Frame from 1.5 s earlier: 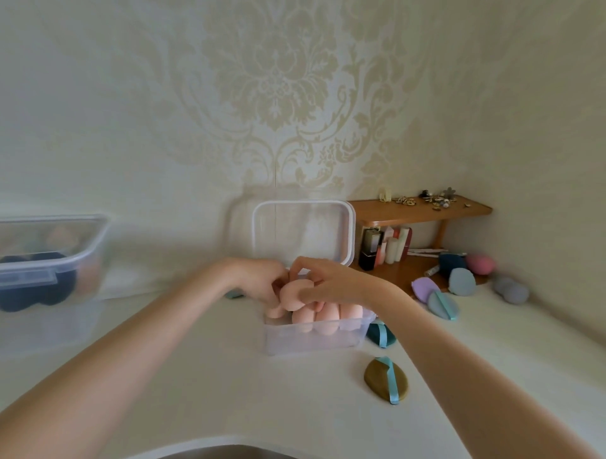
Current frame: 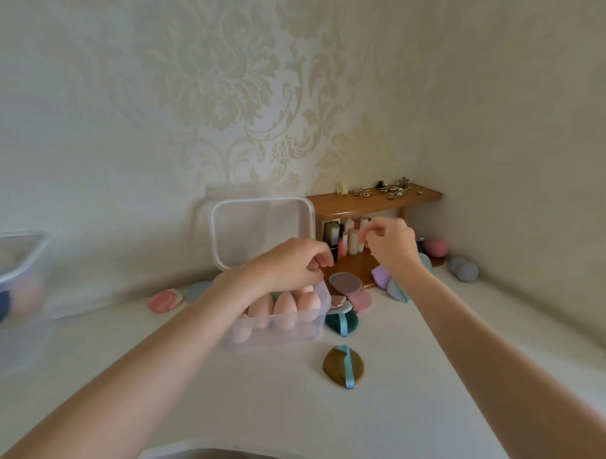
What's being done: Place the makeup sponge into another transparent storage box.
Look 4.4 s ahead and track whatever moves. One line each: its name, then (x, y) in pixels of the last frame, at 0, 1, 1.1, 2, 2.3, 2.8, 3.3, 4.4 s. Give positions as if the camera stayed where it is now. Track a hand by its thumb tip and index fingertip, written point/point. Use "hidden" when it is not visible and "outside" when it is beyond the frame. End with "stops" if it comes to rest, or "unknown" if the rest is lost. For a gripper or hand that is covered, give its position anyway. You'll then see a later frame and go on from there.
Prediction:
gray gourd-shaped makeup sponge: (463, 269) (387, 225) (344, 222) (249, 303) (242, 314) (243, 329) stops
left hand: (321, 268)/(335, 261) (330, 259)/(341, 259) (313, 264)/(319, 267) (247, 299)/(251, 289) (240, 299)/(240, 295) (241, 293)/(238, 294) (239, 294)/(243, 293) (265, 302)/(269, 293)
right hand: (373, 230)/(359, 233) (372, 223)/(382, 211) (331, 218)/(335, 209) (239, 307)/(242, 295) (237, 311)/(238, 303) (235, 316)/(251, 314) (226, 313)/(250, 312) (269, 308)/(270, 286)

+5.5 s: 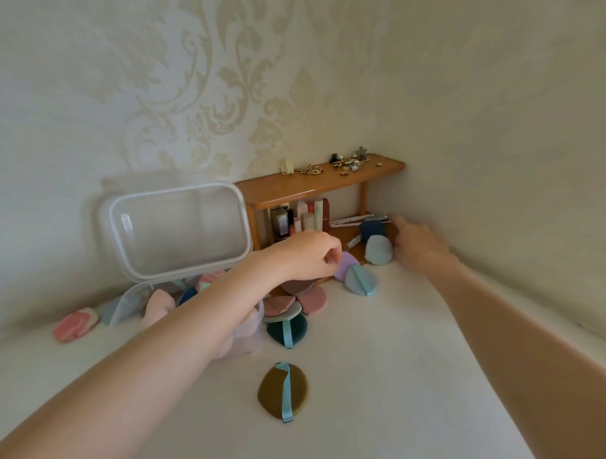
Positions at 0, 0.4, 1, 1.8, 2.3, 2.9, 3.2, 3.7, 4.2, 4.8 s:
bright pink makeup sponge: (395, 230) (303, 202) (179, 308) (189, 333) (179, 350) (184, 347) stops
navy makeup sponge: (372, 230) (372, 230) (372, 230) (372, 230) (372, 230) (372, 230) (364, 228) (220, 211) (220, 303) (226, 338)
light teal powder puff: (379, 250) (379, 250) (379, 250) (379, 250) (379, 250) (377, 265) (376, 273) hidden hidden (377, 274)
left hand: (338, 263)/(343, 258) (289, 254)/(295, 255) (192, 327)/(189, 327) (179, 306)/(169, 313) (174, 295)/(186, 286) (291, 257)/(301, 256) (300, 257)/(308, 256) (216, 305)/(226, 300) (199, 292)/(209, 289) (197, 306)/(185, 313)
right hand: (399, 238)/(394, 217) (291, 212)/(293, 194) (173, 299)/(165, 306) (179, 326)/(177, 313) (161, 338)/(184, 334) (355, 227)/(363, 222) (360, 226)/(363, 224) (211, 217)/(207, 199) (202, 305)/(197, 300) (194, 339)/(203, 319)

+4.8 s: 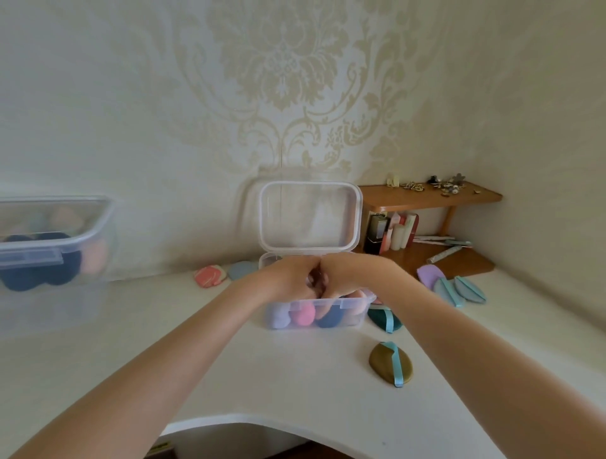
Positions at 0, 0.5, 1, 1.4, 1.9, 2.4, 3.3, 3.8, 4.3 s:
gray gourd-shaped makeup sponge: (279, 315) (279, 315) (279, 315) (279, 315) (279, 315) (279, 315) outside outside outside
bright pink makeup sponge: (303, 312) (303, 312) (303, 312) (303, 312) (303, 312) (303, 312) (29, 203) outside outside
navy makeup sponge: (329, 314) (328, 309) (328, 309) (328, 309) (328, 309) (328, 309) (76, 209) (30, 206) (30, 206)
clear lidded storage box: (316, 302) (316, 302) (316, 302) (314, 296) (314, 298) (313, 300) (30, 186) outside outside
clear lidded storage box: (50, 243) (50, 243) (50, 243) (50, 243) (50, 243) (50, 243) (50, 243) (50, 243) (45, 258)
compartment box with yellow handle: (49, 309) (49, 309) (49, 309) (49, 309) (49, 309) (49, 309) (49, 309) (49, 309) (36, 305)
left hand: (317, 280)/(315, 283) (330, 291)/(328, 290) (325, 289)/(332, 275) (266, 231)/(257, 216) (275, 200)/(281, 226) (298, 317)/(287, 301) outside outside outside
right hand: (314, 306)/(317, 293) (350, 299)/(352, 289) (348, 266)/(346, 265) (359, 229)/(357, 229) (339, 238)/(347, 220) (337, 315)/(335, 287) (68, 190)/(73, 160) (68, 184)/(100, 210) (80, 220)/(91, 230)

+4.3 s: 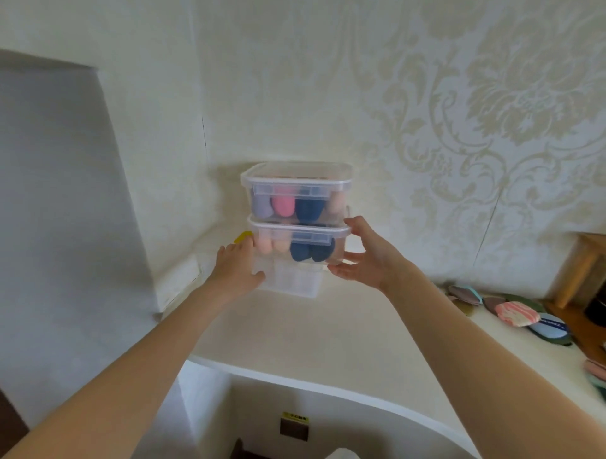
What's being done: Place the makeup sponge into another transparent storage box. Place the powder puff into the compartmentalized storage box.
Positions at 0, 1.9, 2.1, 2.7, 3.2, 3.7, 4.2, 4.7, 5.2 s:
bright pink makeup sponge: (283, 202) (218, 238) stops
navy makeup sponge: (310, 206) (241, 242) (240, 247) stops
clear lidded storage box: (298, 195) (235, 229) stops
clear lidded storage box: (298, 242) (243, 279) (232, 271) stops
compartment box with yellow handle: (270, 273) (388, 305) (388, 305) (388, 305) (384, 306) (356, 297) (357, 297) (427, 310) (436, 315)
pale blue powder puff: hidden hidden hidden hidden hidden hidden (448, 302) (592, 380) (602, 386)
left hand: (264, 269)/(253, 246) (230, 256)/(219, 257) (252, 263)/(239, 255) (342, 259)/(346, 250) (441, 331)/(457, 286) (407, 322)/(422, 282) (408, 322)/(424, 285) (495, 338)/(504, 296) (403, 318)/(418, 274)
right hand: (337, 221)/(334, 230) (260, 250)/(257, 252) (270, 260)/(267, 252) (344, 251)/(328, 252) (510, 305)/(476, 308) (456, 308)/(418, 283) (452, 304)/(423, 296) (539, 367)/(524, 347) (472, 345)/(454, 290)

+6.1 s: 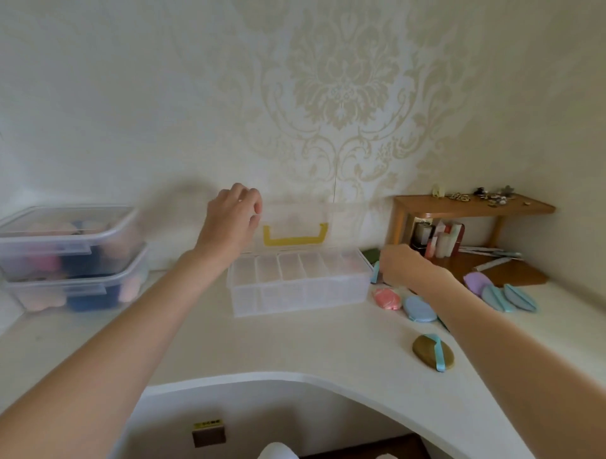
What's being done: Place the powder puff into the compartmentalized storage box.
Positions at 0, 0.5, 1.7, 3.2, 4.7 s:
coral pink powder puff: (386, 298) (384, 252) (238, 293) (239, 298) hidden
gray-brown puff with teal ribbon: (375, 272) (375, 272) (375, 272) (246, 267) (246, 298)
left hand: (251, 217)/(252, 209) (237, 239)/(249, 198) (237, 278)/(241, 266) (238, 277)/(234, 283) (237, 274)/(238, 256)
right hand: (382, 276)/(384, 271) (387, 247)/(389, 249) (263, 250)/(246, 249) (256, 251)/(251, 252) (391, 274)/(392, 268)

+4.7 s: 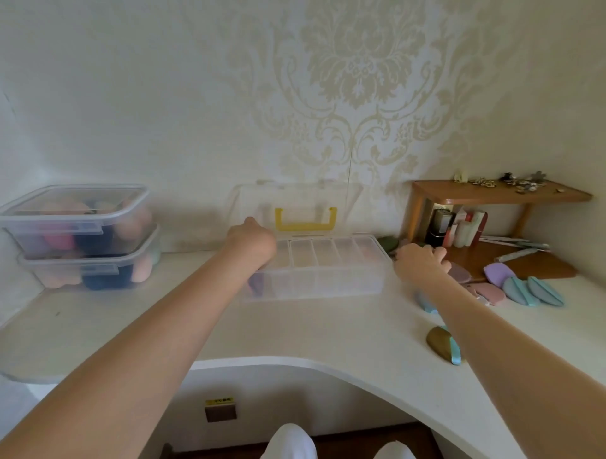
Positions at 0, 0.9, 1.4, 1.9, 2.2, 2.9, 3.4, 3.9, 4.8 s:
compartment box with yellow handle: (312, 268) (312, 268) (312, 268) (312, 268) (312, 268) (304, 270) (330, 270) stops
brown puff with pale ribbon: hidden (263, 251) (250, 265) (273, 264) (273, 264) (273, 264) (273, 264) (273, 264) hidden
pink striped powder puff: hidden hidden hidden hidden (364, 250) (380, 240) (343, 219) (291, 278) (296, 286)
left hand: (247, 257)/(248, 239) (253, 267)/(253, 264) (241, 262)/(251, 265) (275, 229)/(284, 233) (344, 246)/(343, 229) (344, 274)/(337, 235) (312, 234)/(314, 235) (271, 258)/(278, 257) (290, 254)/(289, 269)
right hand: (405, 262)/(407, 256) (263, 246)/(269, 228) (238, 270)/(267, 271) (307, 213)/(300, 216) (396, 228)/(381, 232) (379, 229)/(387, 236) (348, 202)/(349, 199) (295, 249)/(289, 254) (447, 339)/(433, 318)

